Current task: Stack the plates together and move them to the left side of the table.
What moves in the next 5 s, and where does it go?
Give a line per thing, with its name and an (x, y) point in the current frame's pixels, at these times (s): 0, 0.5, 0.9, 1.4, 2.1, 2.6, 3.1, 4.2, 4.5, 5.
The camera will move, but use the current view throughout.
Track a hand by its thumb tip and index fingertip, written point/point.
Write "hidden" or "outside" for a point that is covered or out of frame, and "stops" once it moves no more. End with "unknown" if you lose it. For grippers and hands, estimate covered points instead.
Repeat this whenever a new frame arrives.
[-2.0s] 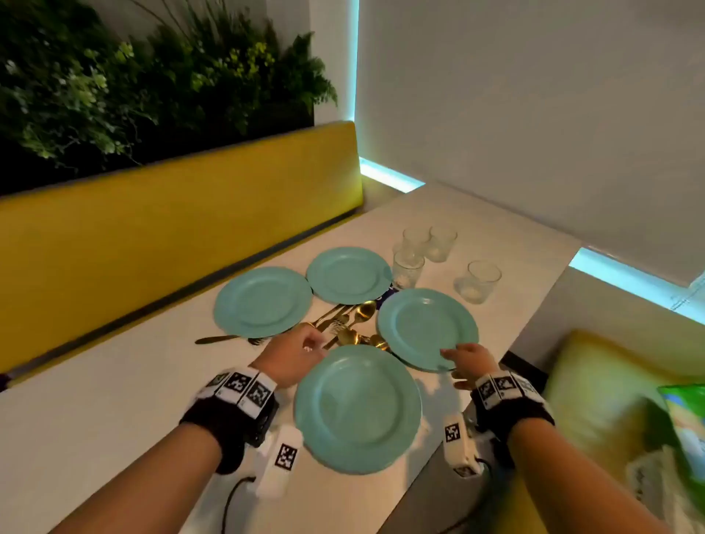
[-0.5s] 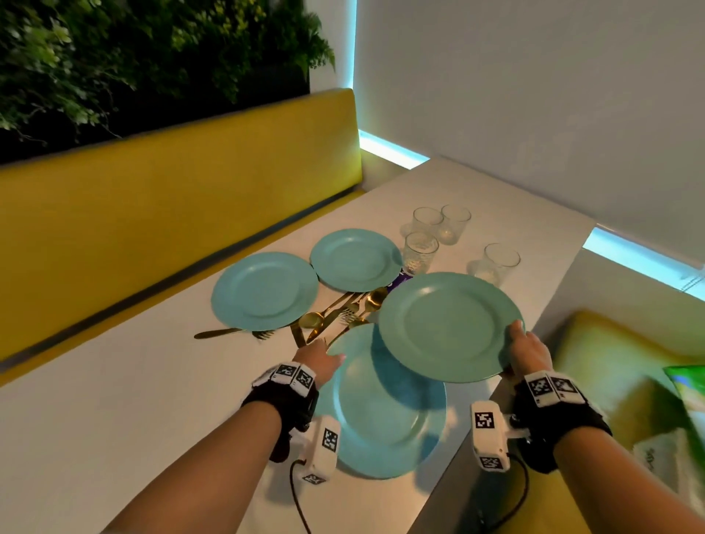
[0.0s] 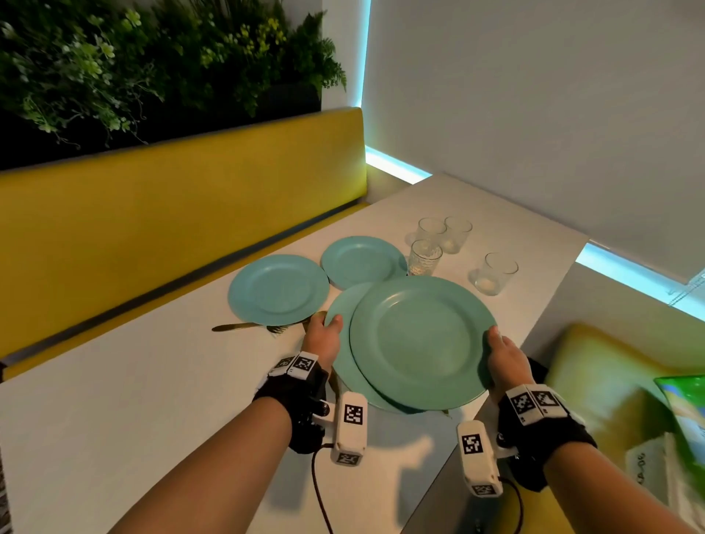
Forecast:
teal plate: (423, 342) (399, 306) (383, 274) (379, 277) (337, 261) (325, 270) (311, 272) (345, 278) (325, 308) (222, 402)
teal plate: (279, 290) (279, 290) (279, 290) (276, 293) (304, 272) hidden hidden hidden hidden hidden
left hand: (338, 317)/(340, 310) (326, 273)/(337, 284) (272, 296)/(251, 299) (252, 310)/(244, 314) (257, 266)/(257, 269) (287, 249)/(279, 265) (272, 257)/(262, 267) (302, 257)/(289, 258) (273, 290)/(266, 291) (153, 401)/(151, 411)
right hand: (489, 323)/(476, 338) (449, 294)/(441, 292) (430, 251)/(423, 252) (423, 248)/(416, 252) (380, 230)/(377, 237) (373, 251)/(372, 260) (388, 282)/(392, 281) (404, 256)/(399, 268) (377, 274)/(367, 286) (273, 373)/(271, 371)

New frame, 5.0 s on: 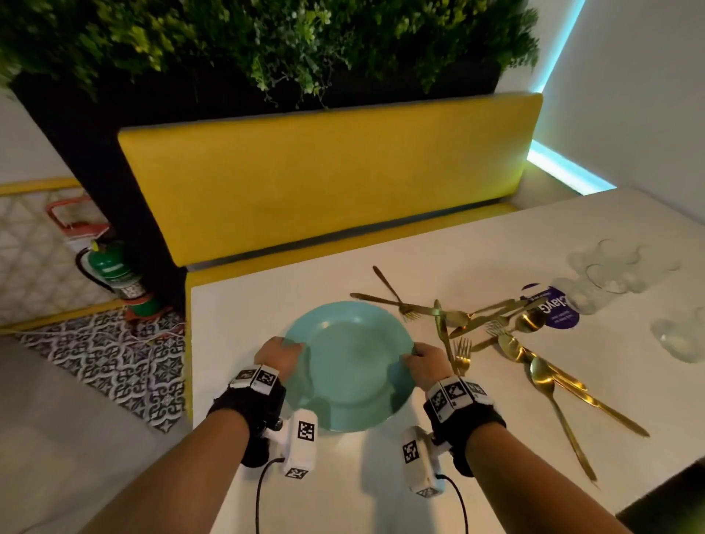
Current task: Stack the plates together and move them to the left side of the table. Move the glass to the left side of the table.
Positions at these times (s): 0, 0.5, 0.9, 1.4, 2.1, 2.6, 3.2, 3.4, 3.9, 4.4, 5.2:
teal plate: (349, 366) (326, 377) (319, 367) (281, 336) (268, 324) (264, 319) stops
clear drinking glass: (689, 336) (689, 336) (689, 336) (689, 336) (689, 336) (689, 336) (689, 336) (689, 336) (702, 337) (670, 301) (603, 286)
clear drinking glass: (596, 288) (596, 288) (596, 288) (596, 288) (596, 288) (596, 288) (596, 288) (596, 288) (596, 288) (596, 288) (539, 272)
left hand: (302, 344)/(295, 351) (285, 365)/(271, 370) (249, 352)/(248, 362) (203, 332)/(202, 339) (201, 326)/(197, 334) (259, 289)/(255, 279) (490, 313)/(493, 309) (525, 308)/(528, 305) (577, 311)/(565, 303) (641, 313)/(605, 275) (587, 289)/(543, 262)
right hand: (404, 357)/(400, 355) (378, 364)/(378, 363) (363, 346)/(375, 350) (312, 309)/(344, 309) (307, 298)/(335, 296) (358, 309)/(357, 300) (582, 364)/(584, 355) (641, 363)/(648, 360) (671, 341)/outside (645, 313)/(667, 299) (590, 304)/(613, 286)

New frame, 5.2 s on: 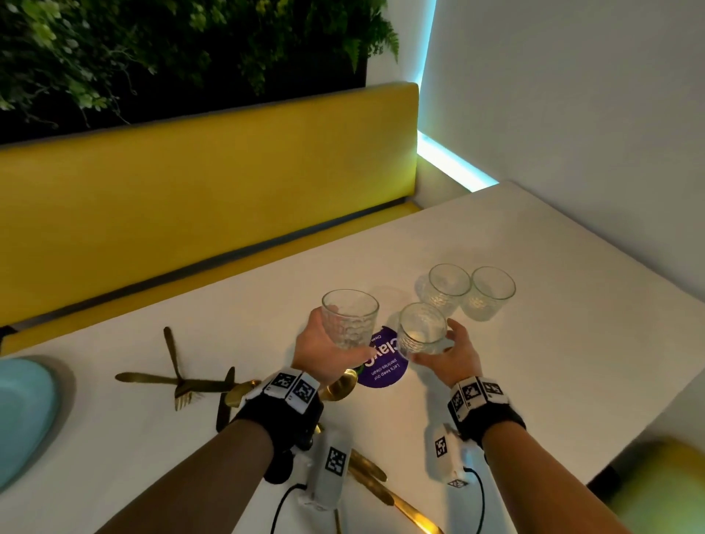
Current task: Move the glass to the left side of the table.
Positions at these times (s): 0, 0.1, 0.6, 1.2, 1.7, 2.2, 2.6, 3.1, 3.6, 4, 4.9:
clear drinking glass: (422, 330) (421, 329) (420, 341) (233, 467) outside outside outside outside stops
clear drinking glass: (350, 319) (346, 319) (320, 336) (110, 475) outside outside outside outside outside stops
left hand: (375, 351)/(338, 313) (369, 353)/(331, 313) (344, 371)/(306, 328) outside/(76, 474) outside outside outside outside outside (272, 367)/(257, 332) (357, 311)/(338, 287)
right hand: (407, 355)/(445, 322) (398, 354)/(432, 322) (395, 358)/(433, 334) (194, 507)/(260, 447) outside/(78, 517) outside/(24, 532) outside outside/(1, 501) (133, 487)/(175, 440) (402, 370)/(427, 358) (416, 294)/(455, 295)

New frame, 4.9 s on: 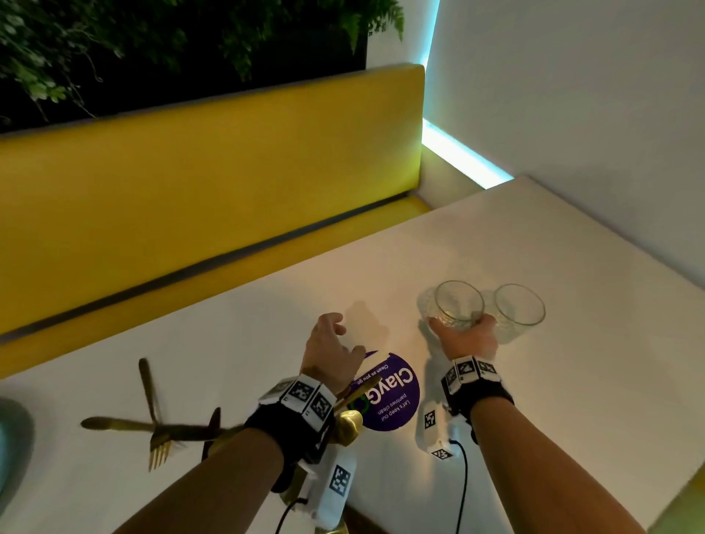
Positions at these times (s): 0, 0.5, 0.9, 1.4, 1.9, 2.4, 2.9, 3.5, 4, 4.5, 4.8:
clear drinking glass: (457, 306) (410, 330) (387, 326) (372, 343) (260, 455) outside outside outside outside outside outside
clear drinking glass: (514, 313) (514, 313) (514, 313) (511, 318) (409, 435) outside outside outside outside outside outside
left hand: (361, 343)/(338, 312) (425, 363)/(396, 321) (407, 357)/(371, 325) (395, 381)/(354, 336) outside/(236, 447) outside outside outside outside outside outside
right hand: (428, 317)/(472, 316) (397, 362)/(410, 332) (488, 348)/(535, 334) (485, 333)/(526, 319) (371, 471)/(433, 418) outside outside outside outside outside outside

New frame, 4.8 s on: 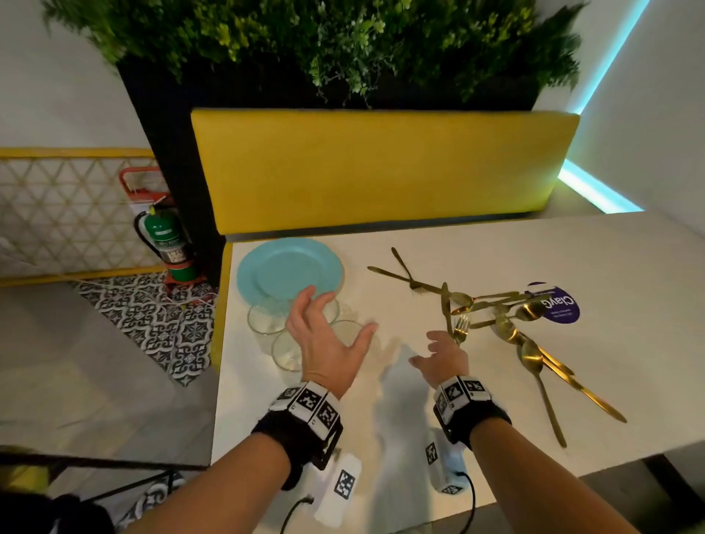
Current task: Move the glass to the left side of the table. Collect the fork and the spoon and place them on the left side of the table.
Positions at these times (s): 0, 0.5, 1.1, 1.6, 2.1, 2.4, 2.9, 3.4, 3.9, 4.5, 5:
gold fork: (459, 334) (459, 334) (470, 349) (432, 283) (389, 247) (387, 248) (390, 242) (419, 267) (432, 291) (446, 265) (444, 264)
gold fork: (407, 270) (407, 270) (407, 270) (407, 270) (407, 270) (413, 272) (437, 250) (428, 273) hidden hidden hidden
left hand: (376, 323)/(333, 292) (436, 314)/(428, 301) (446, 329)/(434, 320) (433, 294)/(442, 293) (392, 254)/(396, 259) (390, 256)/(393, 261) (392, 255)/(402, 255) (419, 267)/(421, 274) (434, 298)/(434, 304) (449, 264)/(450, 274) (445, 265)/(446, 275)
right hand: (413, 357)/(427, 337) (465, 345)/(467, 356) (465, 341)/(469, 347) (438, 283)/(444, 290) (414, 274)/(400, 264) (415, 271)/(409, 271) (440, 248)/(434, 250) (433, 288)/(427, 287) (435, 313)/(443, 311) (537, 300)/(538, 304) (521, 293)/(521, 298)

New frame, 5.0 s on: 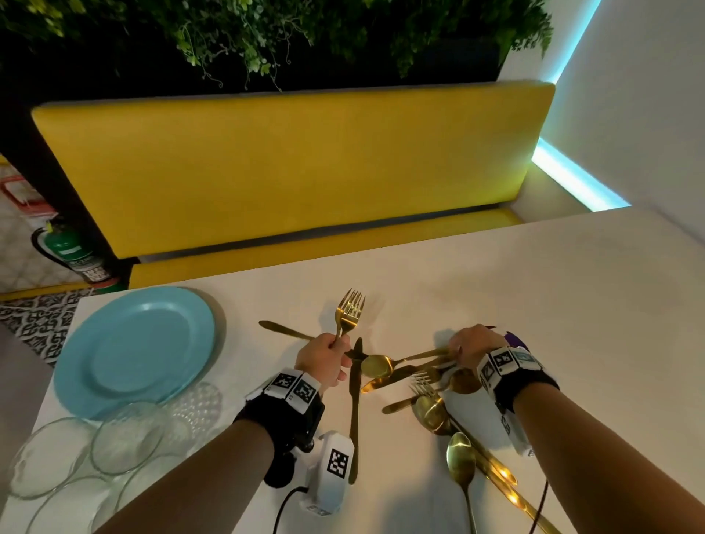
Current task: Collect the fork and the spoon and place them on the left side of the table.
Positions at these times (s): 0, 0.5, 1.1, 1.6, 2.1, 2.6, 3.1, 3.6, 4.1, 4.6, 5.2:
gold fork: (340, 333) (337, 332) (366, 353) (361, 388) (375, 378) (391, 382) (391, 428) (358, 494) (325, 464) (327, 458) (337, 471)
gold fork: (452, 364) (450, 364) (379, 359) hidden hidden hidden hidden hidden hidden hidden hidden
gold fork: (457, 424) (457, 424) (457, 424) (457, 424) (457, 424) (468, 433) (448, 423) (370, 491) hidden hidden hidden
gold spoon: (465, 482) (465, 482) (465, 482) (465, 482) (465, 482) (465, 482) (465, 482) (465, 482) (467, 505) (435, 488) (342, 469)
left hand: (344, 331)/(349, 343) (343, 336)/(347, 343) (376, 338)/(384, 359) (367, 381)/(375, 395) (384, 368)/(390, 379) (404, 380)/(406, 383) (408, 424)/(414, 437) (374, 484)/(376, 505) (335, 462)/(341, 467) (337, 454)/(344, 465) (360, 460)/(362, 478)
right hand: (456, 353)/(458, 357) (452, 360)/(453, 361) (379, 363)/(381, 363) (413, 393)/(413, 391) (476, 433)/(473, 427) (475, 438)/(485, 429) (443, 440)/(442, 450) (373, 509)/(369, 525) (481, 532)/(484, 526) (435, 500)/(435, 505) (344, 481)/(341, 497)

